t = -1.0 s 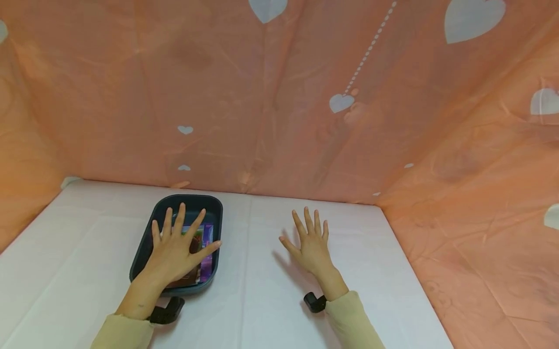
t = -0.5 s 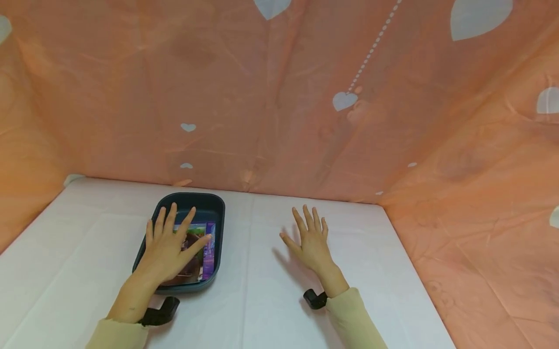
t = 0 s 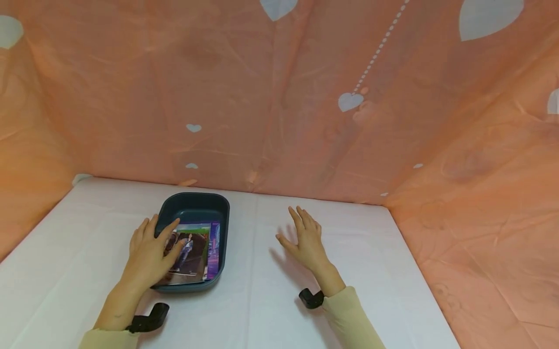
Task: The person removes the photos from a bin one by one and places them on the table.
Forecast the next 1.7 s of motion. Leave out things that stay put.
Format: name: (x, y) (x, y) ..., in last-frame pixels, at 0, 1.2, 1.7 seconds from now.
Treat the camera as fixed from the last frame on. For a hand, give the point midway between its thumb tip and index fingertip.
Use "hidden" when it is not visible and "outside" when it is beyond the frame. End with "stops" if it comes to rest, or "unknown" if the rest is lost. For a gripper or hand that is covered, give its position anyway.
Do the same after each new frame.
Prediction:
left hand: (177, 232) (156, 230) (152, 230)
right hand: (280, 222) (235, 216) (208, 212)

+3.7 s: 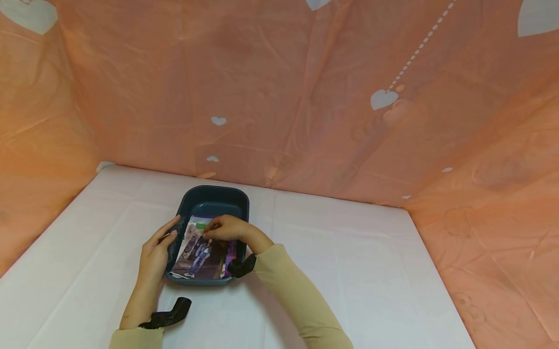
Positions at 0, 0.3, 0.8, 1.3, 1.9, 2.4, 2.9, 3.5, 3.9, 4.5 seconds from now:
photo of a person in blue: (199, 258) (200, 258) (203, 255) (210, 241) (233, 224) (263, 219) (271, 222) stops
right hand: (199, 236) (199, 235) (197, 236) (202, 218) (233, 203) (261, 199) (270, 204) (269, 203) (273, 200) (249, 189)

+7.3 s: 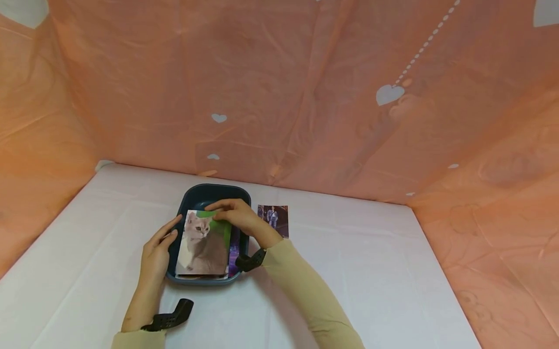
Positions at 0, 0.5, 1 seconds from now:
cat photo with green background: (204, 242) (214, 231) (232, 225)
right hand: (205, 214) (216, 203) (235, 198)

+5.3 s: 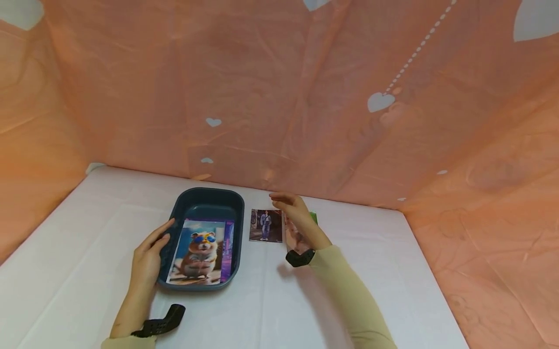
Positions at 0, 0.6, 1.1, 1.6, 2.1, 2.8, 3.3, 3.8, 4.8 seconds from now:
photo of a hamster in sunglasses: (196, 255) (196, 255) (196, 255) (196, 255) (196, 255) (196, 254) (196, 251) (199, 244) (262, 231)
right hand: (268, 199) (234, 202) (211, 210) (200, 220) (199, 225) (198, 225) (204, 223) (211, 215) (272, 208)

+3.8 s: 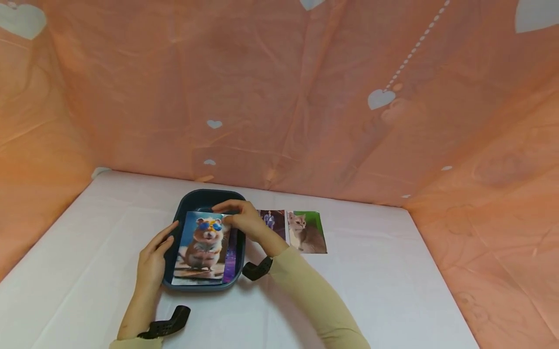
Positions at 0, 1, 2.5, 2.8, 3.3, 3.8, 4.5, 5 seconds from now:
photo of a hamster in sunglasses: (203, 245) (265, 231) (329, 232) (339, 233) (347, 236) stops
right hand: (214, 216) (275, 208) (336, 211) (344, 213) (348, 216) (346, 217) (341, 208) (328, 209)

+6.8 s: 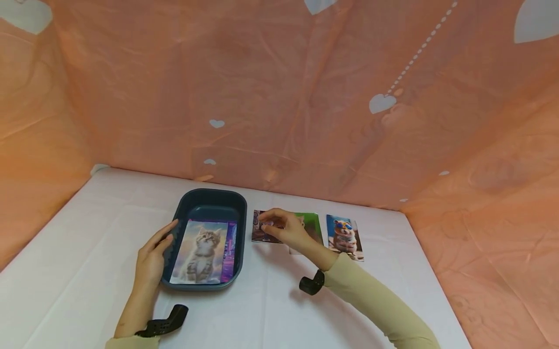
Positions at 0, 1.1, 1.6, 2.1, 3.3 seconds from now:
pastel photo of a gray kitten: (199, 252) (199, 252) (199, 252) (200, 253) (204, 239)
right hand: (257, 223) (214, 210) (206, 212) (202, 220) (215, 210)

